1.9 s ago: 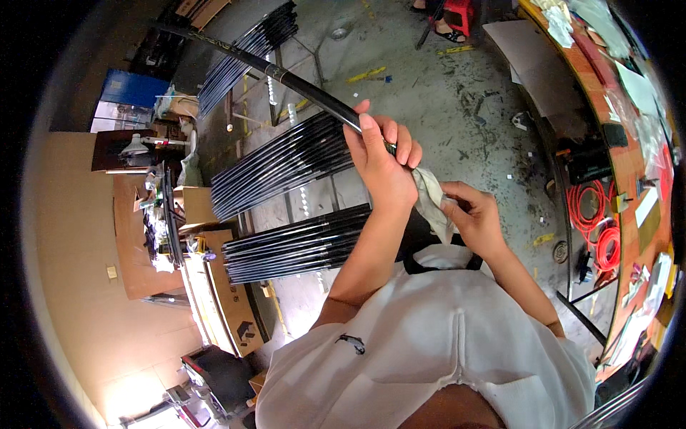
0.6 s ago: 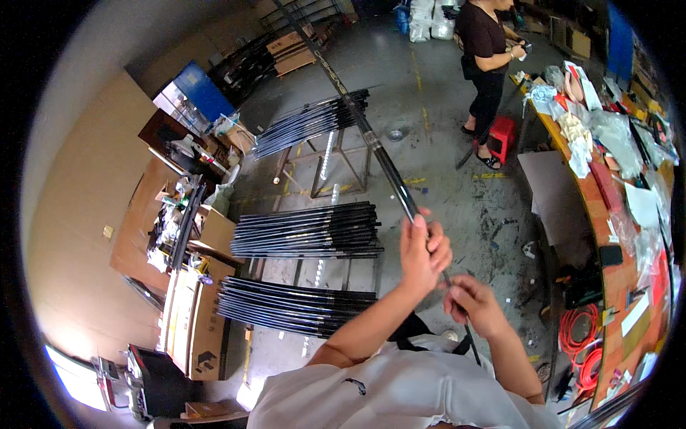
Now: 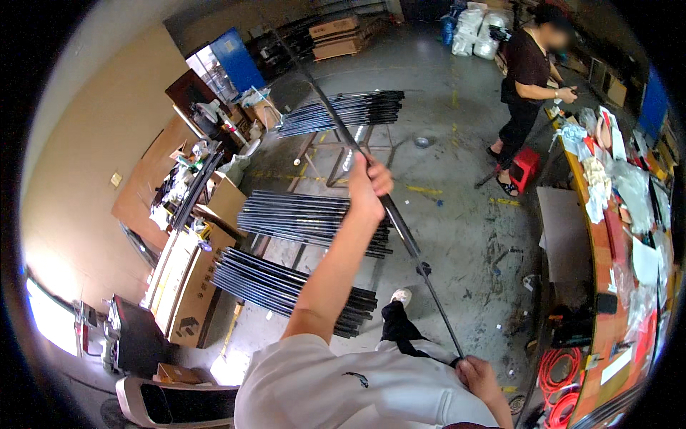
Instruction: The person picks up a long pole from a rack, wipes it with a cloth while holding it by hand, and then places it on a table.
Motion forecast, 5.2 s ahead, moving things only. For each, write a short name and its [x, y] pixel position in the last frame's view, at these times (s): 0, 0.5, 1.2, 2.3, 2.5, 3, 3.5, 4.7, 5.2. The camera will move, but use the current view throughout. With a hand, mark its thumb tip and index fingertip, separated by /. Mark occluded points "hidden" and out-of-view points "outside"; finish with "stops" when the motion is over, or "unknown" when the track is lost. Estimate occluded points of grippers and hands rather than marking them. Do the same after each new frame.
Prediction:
long glossy black pole: [348, 139] [318, 152] [393, 161] [401, 187] [411, 191] [418, 248] [483, 250] [420, 198] [393, 164]
thin rod with blue tip: [445, 316] [452, 342] [484, 398] hidden hidden hidden hidden [459, 362] [461, 346]
small soiled white rag: hidden hidden hidden [325, 42] [325, 42] [353, 79] [346, 113] [508, 265] [482, 222]
left hand: [363, 154]/[375, 163] [332, 153]/[346, 162] [406, 196]/[421, 207] [415, 200]/[421, 205] [434, 222]/[441, 225] [337, 71]/[340, 74] [335, 75]/[339, 72] [449, 212]/[446, 206] [415, 157]/[415, 156]
right hand: [463, 362]/[460, 372] [468, 366]/[460, 370] [467, 346]/[464, 343] [475, 361]/[483, 366] [482, 370]/[491, 377] outside [477, 425]/outside [470, 408]/[474, 409] [474, 382]/[477, 390]

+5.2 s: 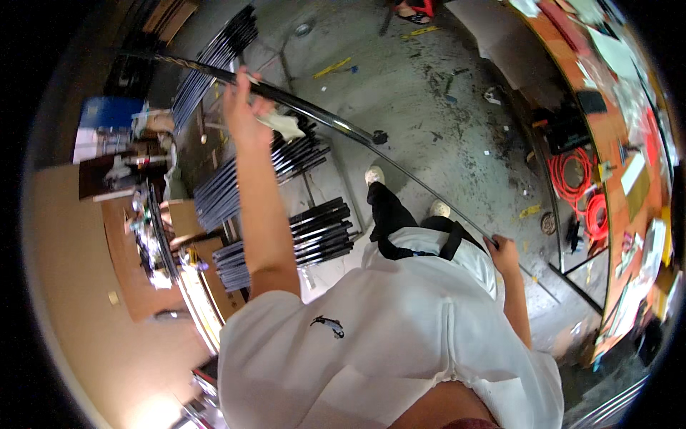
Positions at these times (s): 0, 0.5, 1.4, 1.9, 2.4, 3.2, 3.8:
long glossy black pole: [252, 86] [226, 201] [283, 252] [283, 250] [281, 253] [275, 221] [275, 221]
thin rod with blue tip: [450, 206] [481, 179] [531, 132] [549, 122] [551, 134] [574, 134] [540, 164]
small soiled white rag: [282, 125] [248, 218] hidden hidden hidden [323, 187] [335, 187]
left hand: [240, 76]/[245, 71] [228, 196]/[234, 199] [313, 224]/[312, 235] [319, 224]/[312, 237] [314, 233]/[308, 243] [320, 165]/[322, 173] [323, 178]/[325, 183]
right hand: [486, 239]/[494, 245] [504, 240]/[510, 254] [509, 200]/[519, 209] [510, 202]/[519, 211] [509, 210]/[516, 219] [528, 236]/[528, 240] [492, 236]/[493, 249]

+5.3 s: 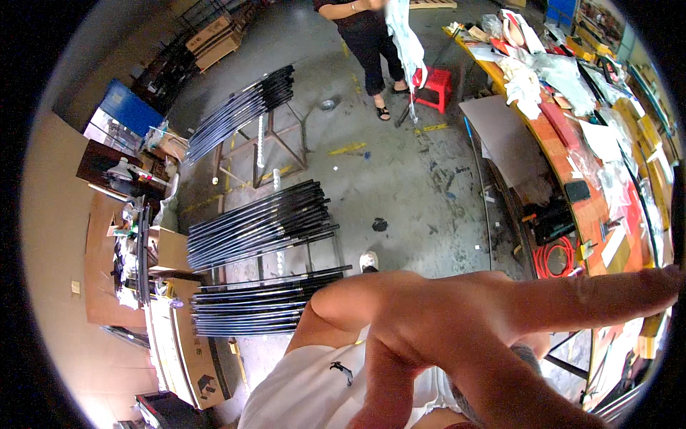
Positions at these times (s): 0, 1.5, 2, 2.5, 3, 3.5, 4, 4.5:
thin rod with blue tip: [488, 225] [471, 230] [445, 215] [445, 199] [509, 182] [553, 190] [573, 208] [570, 224]
small soiled white rag: hidden [428, 188] [432, 173] [423, 161] [471, 154] [499, 200] [606, 288] [589, 254]
left hand: [441, 377]/[588, 411] [448, 133]/[456, 133] [443, 121]/[451, 130] [431, 113]/[439, 123] [479, 117]/[490, 121] [523, 177]/[527, 183] [618, 233]/[612, 243] [502, 183]/[504, 186]
right hand: [479, 300]/[479, 308] [465, 266]/[465, 274] [452, 253]/[454, 260] [448, 229]/[451, 237] [500, 204]/[495, 214] [548, 217]/[544, 225] [569, 241]/[566, 249] [566, 237]/[558, 244]

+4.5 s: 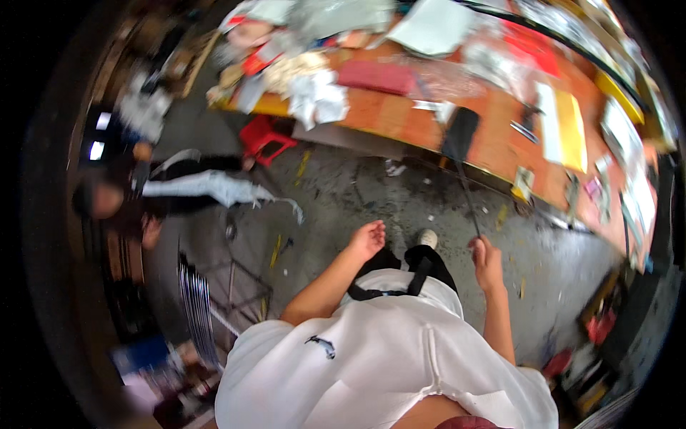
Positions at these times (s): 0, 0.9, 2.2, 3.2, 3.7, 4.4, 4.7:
thin rod with blue tip: [472, 209] [413, 146] [370, 123] [374, 134] [368, 146] [366, 137] [364, 141]
cream cloth piece: hidden [296, 70] [254, 71] [313, 80] stops
cream cloth piece: hidden hidden [233, 61] [288, 81] [292, 80] [244, 35] [254, 46]
left hand: [376, 224]/[381, 221] [323, 145]/[326, 145] [247, 63]/[257, 57] [294, 94]/[290, 91] [295, 87]/[291, 88] [222, 30]/[231, 27] [230, 26]/[243, 23]
right hand: [475, 241]/[474, 245] [408, 182]/[410, 188] [361, 146]/[365, 152] [362, 164]/[365, 172] stops

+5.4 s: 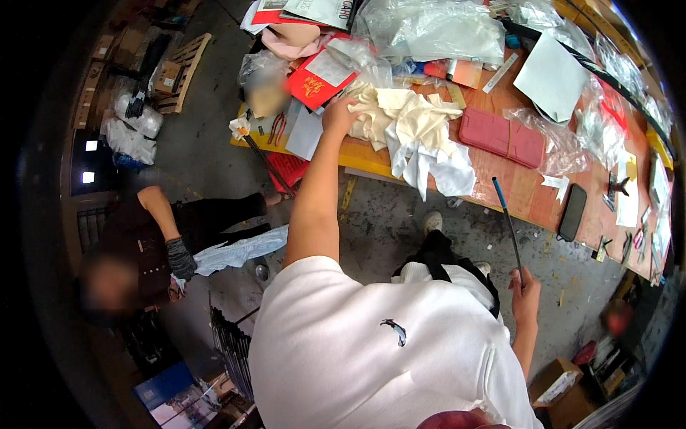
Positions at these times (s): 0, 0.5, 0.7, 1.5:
thin rod with blue tip: [514, 245] [506, 236] [508, 237] [506, 220]
cream cloth piece: [364, 113] [364, 113] [361, 112] [340, 125]
left hand: [358, 110]/[351, 103] [346, 90]/[335, 95] [354, 108]/[343, 114] [327, 64]/[344, 66]
right hand: [517, 277]/[516, 274] [510, 270]/[509, 269] [509, 269]/[510, 270] [508, 256]/[509, 264]

